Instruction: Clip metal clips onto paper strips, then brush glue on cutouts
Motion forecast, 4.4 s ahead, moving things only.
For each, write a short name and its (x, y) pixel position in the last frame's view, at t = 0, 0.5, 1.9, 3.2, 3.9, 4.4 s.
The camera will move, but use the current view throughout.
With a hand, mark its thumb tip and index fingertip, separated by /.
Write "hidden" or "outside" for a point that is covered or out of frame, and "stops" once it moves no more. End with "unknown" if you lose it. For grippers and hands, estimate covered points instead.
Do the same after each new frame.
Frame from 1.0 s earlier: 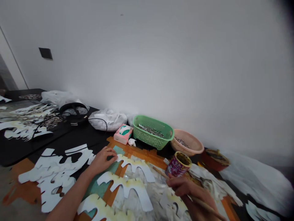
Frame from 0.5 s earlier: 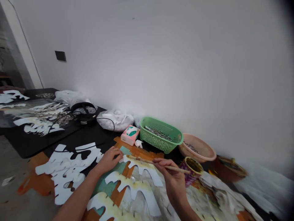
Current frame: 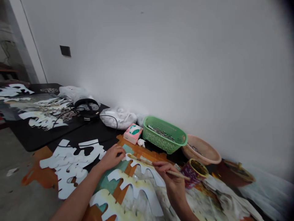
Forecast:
long wooden glue brush: (158, 166) (156, 174) (151, 183) (265, 173) (265, 158) (288, 167)
right hand: (158, 168)/(159, 172) (155, 175)/(156, 192) (152, 194)/(145, 190) (289, 180)/(286, 178) (266, 153)/(258, 157) outside/(289, 165)

